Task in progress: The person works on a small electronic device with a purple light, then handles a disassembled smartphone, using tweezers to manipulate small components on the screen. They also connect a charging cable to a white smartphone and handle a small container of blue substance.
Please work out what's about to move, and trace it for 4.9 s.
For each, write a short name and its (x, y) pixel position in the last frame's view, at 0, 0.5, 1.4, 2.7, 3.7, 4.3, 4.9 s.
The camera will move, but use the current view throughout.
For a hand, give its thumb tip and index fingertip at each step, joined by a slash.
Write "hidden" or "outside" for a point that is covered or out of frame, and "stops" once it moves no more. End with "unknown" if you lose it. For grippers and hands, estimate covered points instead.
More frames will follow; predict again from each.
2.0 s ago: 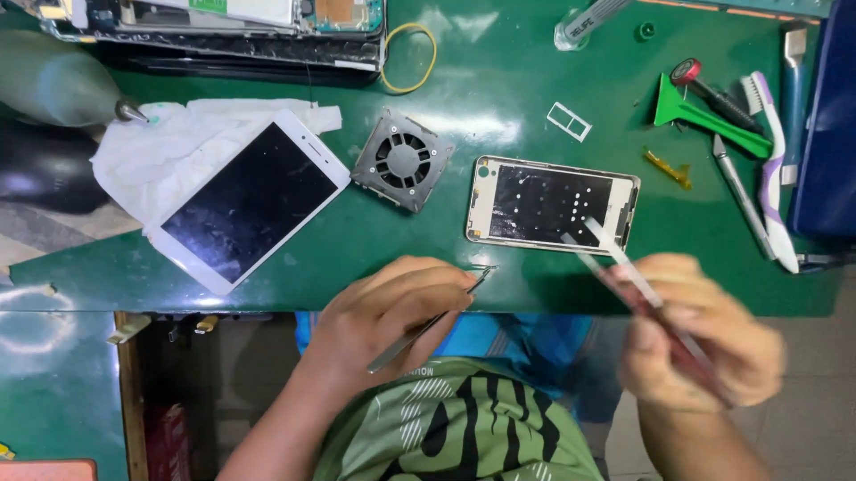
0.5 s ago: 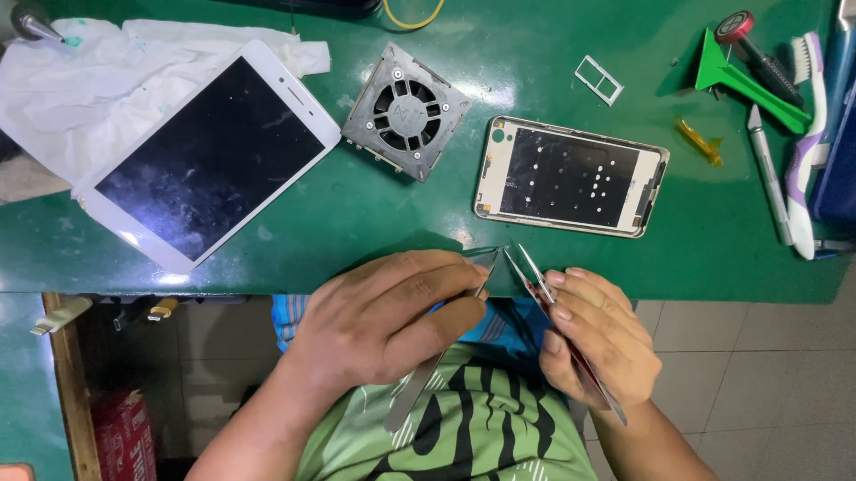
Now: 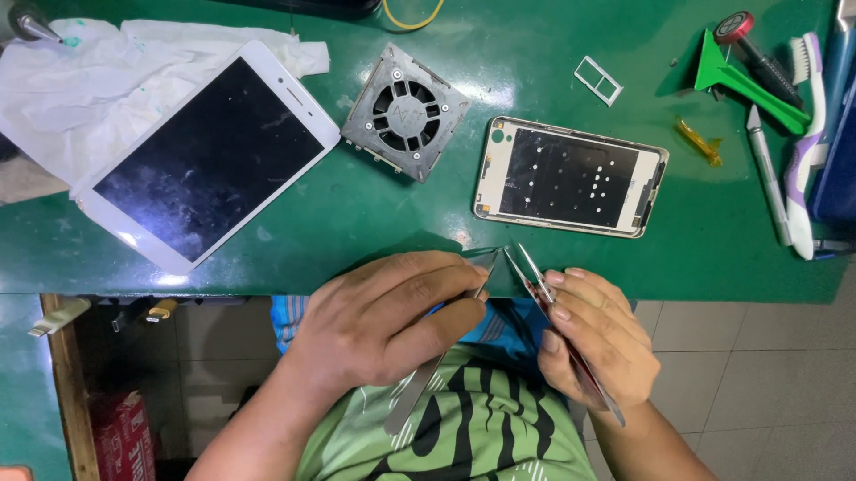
red-handled tweezers: (567, 334) (566, 336) outside (589, 354) (557, 341) (556, 341) (773, 303)
tiny dark phone component: (496, 250) (497, 252) (504, 274) (498, 261) stops
left hand: (461, 293)/(478, 303) (458, 297)/(479, 306) (467, 319)/(476, 315) (462, 295)/(471, 325) (466, 302)/(474, 317) (463, 301)/(472, 315) (459, 290)/(471, 298)
right hand: (548, 335)/(550, 314) (547, 337)/(549, 316) outside (576, 365)/(585, 331) (541, 344)/(548, 316) (541, 344)/(548, 316) (759, 303)/(811, 285)

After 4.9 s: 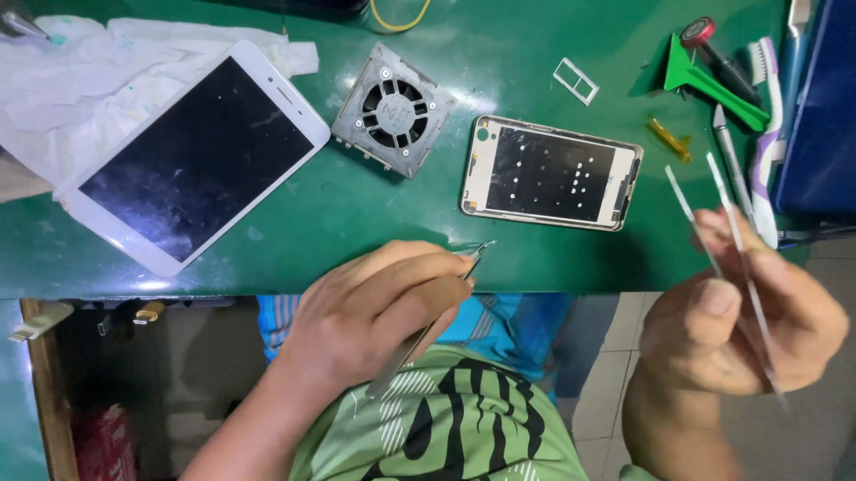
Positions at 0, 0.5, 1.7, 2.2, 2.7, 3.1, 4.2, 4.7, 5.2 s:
red-handled tweezers: (738, 281) outside outside (559, 324) stops
left hand: (449, 279)/(461, 285) (460, 302)/(461, 299) (462, 294)/(459, 300) (451, 279)/(458, 295) (450, 276)/(459, 296) (445, 279)/(458, 296) (447, 281)/(457, 297) (458, 284)/(463, 300) (455, 283)/(463, 298)
right hand: (726, 281)/(770, 263) (825, 17)/outside outside (546, 332)/(549, 303) (537, 326)/(544, 300) stops

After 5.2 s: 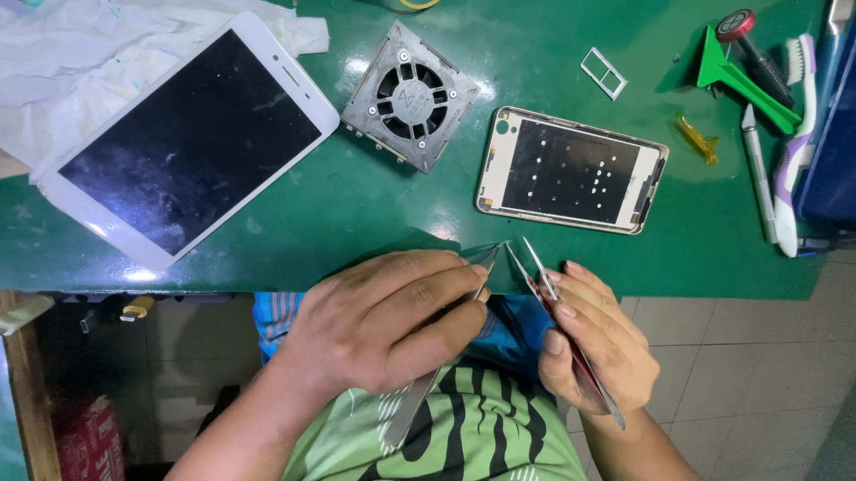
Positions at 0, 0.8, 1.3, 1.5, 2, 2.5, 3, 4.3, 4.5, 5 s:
silver tweezers: (439, 354) (438, 354) (429, 321) (422, 286) (422, 277) (438, 346) stops
red-handled tweezers: (568, 334) (568, 333) (585, 331) (584, 333) (581, 335) outside outside (572, 331) (573, 332) (588, 334)
tiny dark phone component: (502, 243) (502, 244) (503, 245) (502, 244) (502, 244) (513, 258) (508, 257) (505, 244) stops
left hand: (470, 294)/(477, 310) (471, 293)/(474, 312) (473, 294)/(474, 281) (472, 273)/(470, 264) (470, 275)/(468, 258) (478, 306)/(478, 308) (474, 302)/(476, 305) (462, 289)/(477, 303) stops
right hand: (552, 337)/(558, 308) (550, 338)/(556, 309) (576, 334)/(579, 307) (573, 335)/(576, 308) (567, 338)/(570, 310) outside outside (557, 337)/(562, 307) (558, 337)/(560, 306) (577, 339)/(578, 309)

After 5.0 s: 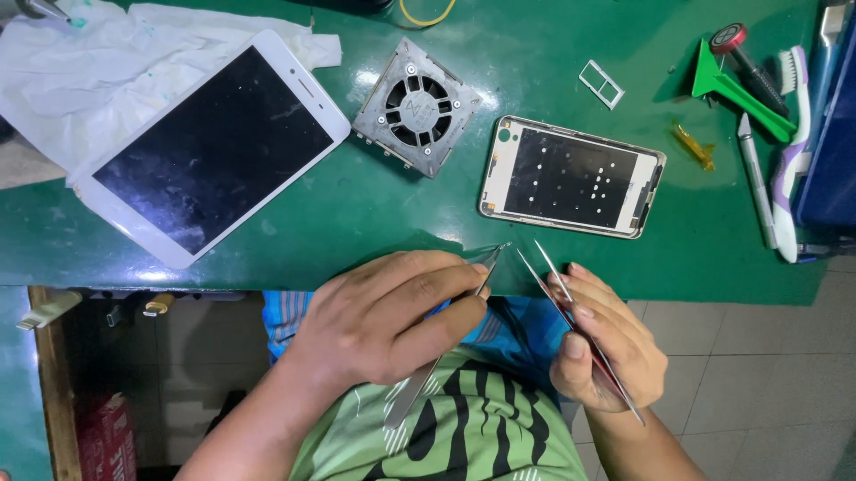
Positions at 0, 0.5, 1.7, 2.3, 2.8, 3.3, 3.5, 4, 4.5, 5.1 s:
silver tweezers: (439, 345) (441, 345) (441, 343) (441, 343) (441, 343) (440, 342) (440, 342) (438, 339) (422, 260) (416, 241)
red-handled tweezers: (586, 334) (568, 334) (571, 333) (571, 334) (573, 334) (569, 335) (568, 335) (574, 333) (590, 330) (568, 331)
left hand: (461, 291)/(478, 305) (463, 290)/(477, 304) (461, 286)/(478, 302) (465, 288)/(477, 301) (466, 287)/(479, 302) (463, 290)/(480, 301) (463, 286)/(478, 301) (480, 298)/(484, 292) (475, 263)/(471, 252) (475, 256)/(467, 242)
right hand: (575, 339)/(576, 311) (554, 339)/(553, 310) (556, 337)/(555, 308) (556, 339)/(554, 309) (558, 337)/(557, 308) (554, 339)/(555, 311) (553, 338)/(554, 311) (560, 338)/(559, 311) (580, 334)/(579, 304) (553, 336)/(553, 311)

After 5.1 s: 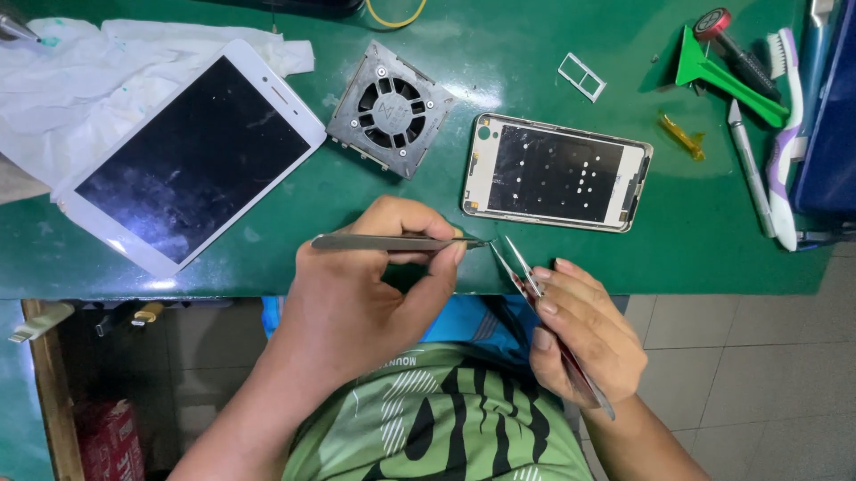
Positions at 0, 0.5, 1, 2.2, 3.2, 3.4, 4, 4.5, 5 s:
silver tweezers: (395, 243) (417, 332) (345, 424) outside outside outside outside outside outside
red-handled tweezers: (556, 329) (608, 332) (715, 197) hidden hidden hidden hidden hidden hidden
square UV lamp with fan: (391, 110) (391, 110) (391, 110) outside outside outside outside outside outside
tiny dark phone component: (487, 243) (488, 245) (461, 294) outside hidden hidden hidden hidden hidden
left hand: (454, 256)/(446, 243) (459, 300)/(460, 291) (401, 398)/(402, 384) outside outside outside outside outside outside
right hand: (542, 334)/(541, 309) (599, 344)/(603, 308) (657, 293)/(700, 223) outside outside outside unknown

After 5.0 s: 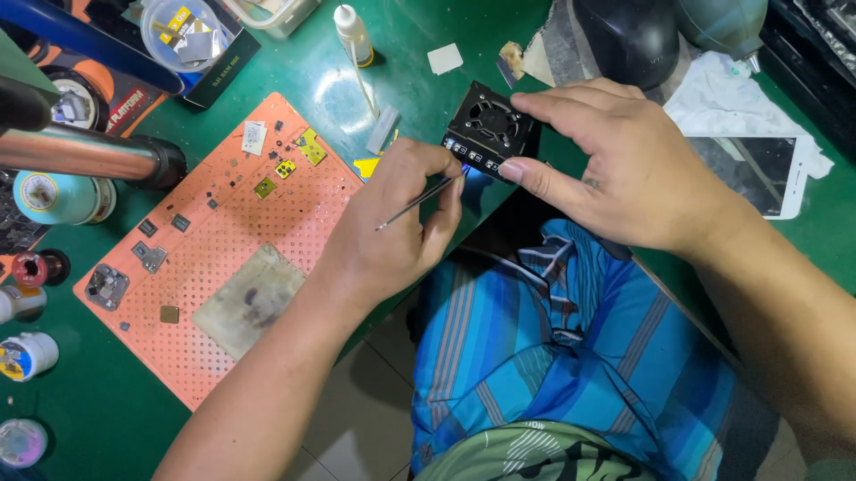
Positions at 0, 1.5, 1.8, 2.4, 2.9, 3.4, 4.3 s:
silver tweezers: (417, 200) (410, 129) (437, 218) (436, 197) (431, 191) (416, 193) (438, 198)
square UV lamp with fan: (491, 131) (510, 120) (500, 127) (496, 133) (493, 137) (504, 125) (510, 129)
small white jar with blue and yellow label: (27, 355) (27, 355) (27, 355) (27, 355) (27, 355) (27, 355) (13, 396)
left hand: (455, 184)/(456, 175) (417, 185)/(412, 148) (446, 234)/(436, 189) (476, 231)/(443, 217) (435, 225)/(426, 190) (431, 257)/(419, 216) (61, 391)/outside
right hand: (509, 174)/(514, 99) (528, 137)/(529, 100) (515, 154)/(524, 101) unknown

